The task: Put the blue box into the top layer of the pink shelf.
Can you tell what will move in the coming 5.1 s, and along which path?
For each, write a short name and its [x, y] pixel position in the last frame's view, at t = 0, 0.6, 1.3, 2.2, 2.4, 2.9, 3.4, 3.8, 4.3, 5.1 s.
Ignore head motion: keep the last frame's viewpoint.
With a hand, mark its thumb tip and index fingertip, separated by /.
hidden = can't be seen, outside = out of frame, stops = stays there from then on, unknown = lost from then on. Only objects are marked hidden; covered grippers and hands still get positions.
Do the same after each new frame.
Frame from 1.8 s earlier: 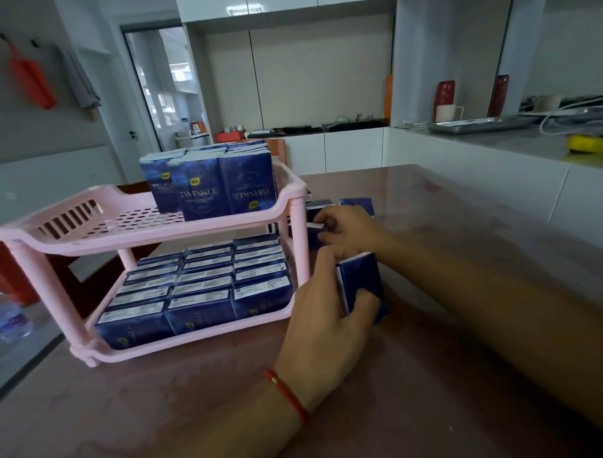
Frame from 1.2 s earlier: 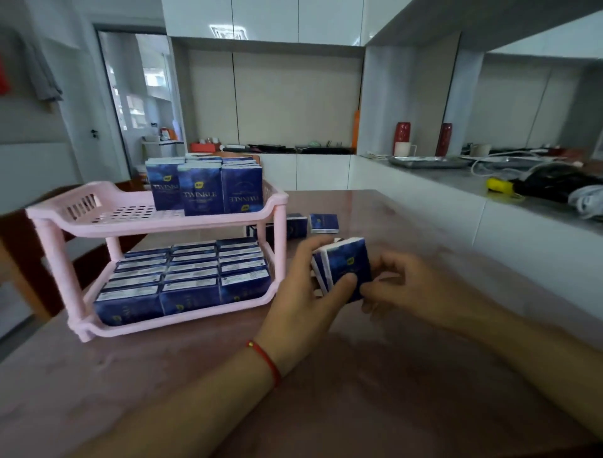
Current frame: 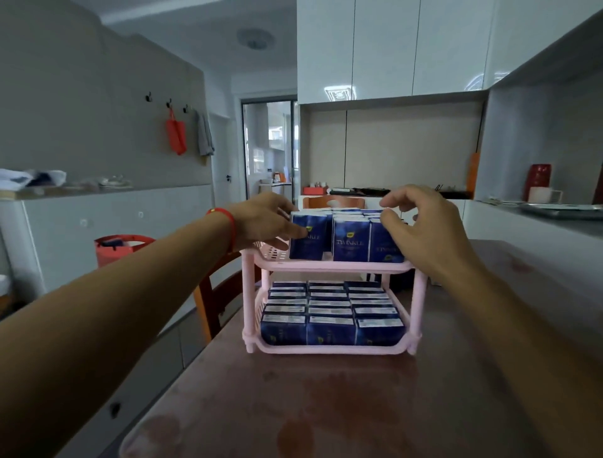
blue tissue pack: [454, 274] [454, 274] [454, 274] [454, 274] [454, 274] [454, 288] [510, 350] [504, 346] [503, 356] [477, 340]
blue tissue pack: hidden hidden hidden hidden hidden [447, 271] [447, 271] [437, 273] [483, 310] [433, 306]
left hand: [302, 233]/[301, 220] [311, 237]/[307, 214] [321, 254]/[325, 217] [425, 309]/[438, 296] [463, 377]/[477, 366] [449, 374]/[479, 355] [483, 348]/[473, 313] [472, 356]/[477, 329] [474, 356]/[475, 328] [442, 324]/[436, 292]
right hand: [383, 207]/[385, 200] [387, 224]/[391, 202] [388, 229]/[394, 207] [459, 306]/[468, 291] [451, 299]/[460, 274] [445, 291]/[455, 280] [484, 335]/[465, 316] [438, 283]/[435, 263] [470, 309]/[482, 307] [462, 320]/[449, 300]

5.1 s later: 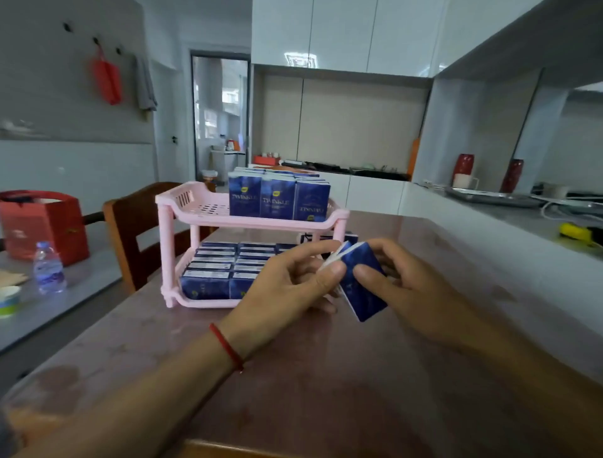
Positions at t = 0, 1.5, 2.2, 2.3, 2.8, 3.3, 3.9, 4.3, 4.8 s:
blue tissue pack: [363, 281] [241, 193] stops
blue tissue pack: [337, 257] [245, 172] hidden hidden hidden hidden hidden hidden hidden
blue tissue pack: hidden hidden hidden hidden hidden hidden hidden [403, 291] [403, 305]
left hand: [340, 271]/[343, 245] [235, 178]/[241, 152] [338, 301]/[351, 290] [339, 311]/[356, 296] [336, 300]/[349, 292] [352, 326]/[370, 310] [359, 329]/[370, 319] [364, 332]/[376, 319] [358, 329]/[373, 312]
right hand: [357, 267]/[351, 252] [325, 170]/[321, 162] [339, 264]/[350, 233] [329, 263]/[341, 224] [308, 226]/[308, 227] [365, 253]/[360, 248] [311, 248]/[304, 245] [365, 264]/[353, 254] [339, 242]/[339, 241]

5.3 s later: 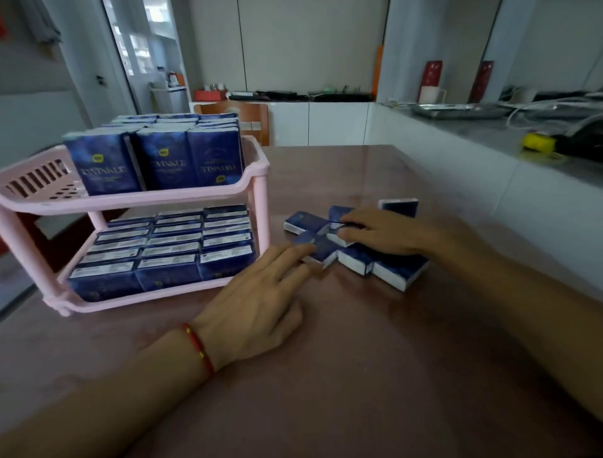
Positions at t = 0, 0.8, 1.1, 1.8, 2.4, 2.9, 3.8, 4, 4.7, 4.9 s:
blue tissue pack: [400, 270] [434, 288] [404, 267] [24, 184] [26, 119] [86, 146] [75, 145] stops
blue tissue pack: [359, 258] [372, 289] [360, 305] [178, 230] [115, 161] hidden hidden hidden hidden hidden
blue tissue pack: [318, 250] [318, 250] [318, 250] [318, 250] [318, 250] [318, 250] [318, 250] [318, 250] [298, 294] [289, 288]
left hand: [296, 306]/[316, 269] [374, 325]/[375, 288] [366, 335]/[363, 298] [62, 264]/[69, 165] [32, 149]/[31, 73] [93, 166]/[107, 124] outside outside [274, 302]/[268, 259] [268, 298]/[267, 256]
right hand: [336, 229]/[338, 227] [411, 276]/[398, 262] [382, 247]/[378, 265] outside/[68, 197] [15, 122]/[27, 87] [74, 150]/[97, 130] [271, 101]/[269, 105] [305, 221]/[306, 218] [301, 261]/[303, 237] [323, 279]/[336, 240]

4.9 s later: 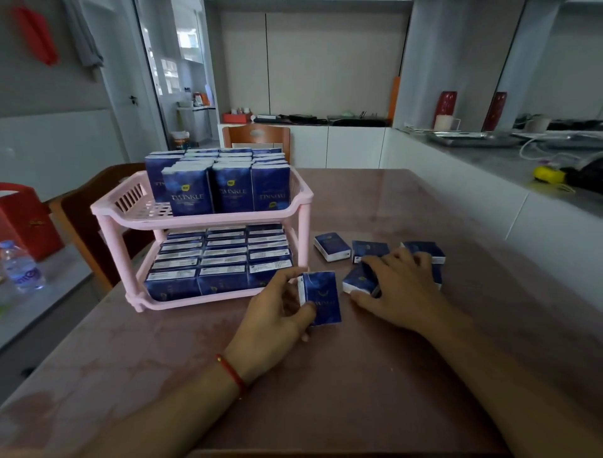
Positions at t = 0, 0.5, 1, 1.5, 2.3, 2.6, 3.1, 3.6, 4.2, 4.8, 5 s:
blue tissue pack: [319, 298] [314, 293] [136, 185] [144, 168] [162, 185] [155, 186] stops
blue tissue pack: [363, 280] [314, 269] [122, 136] [136, 137] [161, 161] hidden hidden hidden hidden hidden hidden
blue tissue pack: [434, 275] [434, 275] [434, 275] [434, 275] [434, 275] [434, 275] [412, 266] [383, 289] [364, 285] [354, 267] [303, 272]
blue tissue pack: [423, 251] [423, 251] [423, 251] [423, 251] [423, 251] [423, 251] [423, 251] [423, 251] [411, 258] [336, 244] [287, 236]
left hand: [309, 304]/[309, 269] [310, 292]/[304, 266] [134, 197]/[123, 135] [137, 177]/[136, 145] [158, 194]/[155, 148] [130, 166]/[125, 121] [353, 296]/[372, 279] [382, 279]/[379, 263] [364, 283]/[358, 262] [350, 267]/[348, 230] [297, 272]/[297, 217]
right hand: [353, 292]/[363, 257] [305, 327]/[297, 257] [142, 178]/[124, 119] [143, 160]/[138, 136] [169, 140]/[169, 130] [268, 137]/[270, 135] [393, 270]/[402, 246] [370, 296]/[373, 267] [395, 265]/[401, 252] [356, 273]/[348, 229] [309, 262]/[300, 215]

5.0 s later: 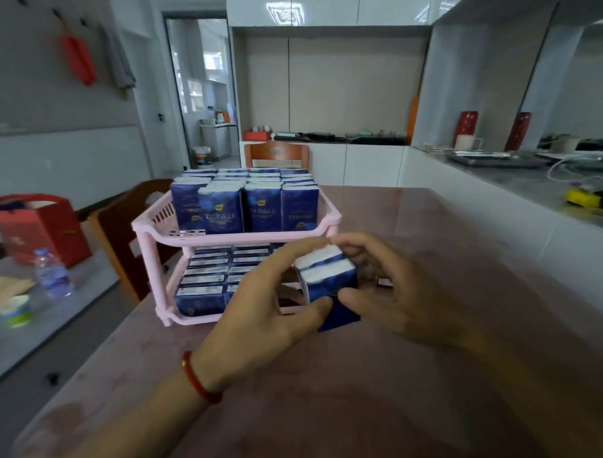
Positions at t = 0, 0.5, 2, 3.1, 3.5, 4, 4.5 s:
blue tissue pack: [332, 295] [152, 195] [180, 211] stops
blue tissue pack: [318, 259] [145, 158] [181, 184] hidden hidden hidden hidden
blue tissue pack: [355, 266] [355, 266] [354, 265] [258, 199] [265, 209] stops
blue tissue pack: [384, 281] [384, 281] [384, 281] [384, 281] [384, 281] [384, 281] [379, 259]
left hand: [328, 296]/[329, 240] [158, 198]/[164, 158] [165, 229]/[159, 197] [194, 232]/[193, 182] [230, 232]/[224, 190] [246, 267]/[252, 240] [271, 316]/[292, 293]
right hand: [341, 286]/[331, 237] [209, 153]/[201, 132] [345, 278]/[354, 255] [241, 192]/[254, 175] [256, 203]/[262, 183] [373, 246]/[371, 242] [391, 237]/[383, 233]

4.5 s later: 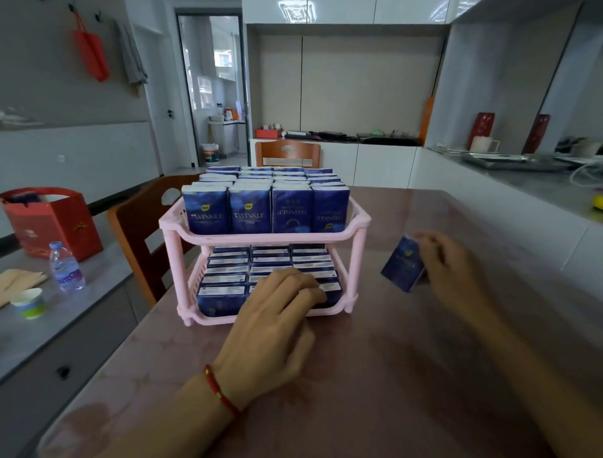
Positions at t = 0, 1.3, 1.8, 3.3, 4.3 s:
blue tissue pack: [404, 263] [254, 206] [233, 201] [231, 194] [231, 194]
pink two-tier plastic shelf: [266, 255] [266, 255] [266, 255] [266, 255] [280, 228]
left hand: [299, 321]/[320, 297] [264, 298]/[277, 278] [192, 221]/[195, 174] [212, 228]/[201, 173] [211, 240]/[218, 234]
right hand: [419, 241]/[410, 237] [284, 181]/[272, 167] [258, 183]/[251, 164] [278, 205]/[275, 179] [344, 254]/[339, 252]

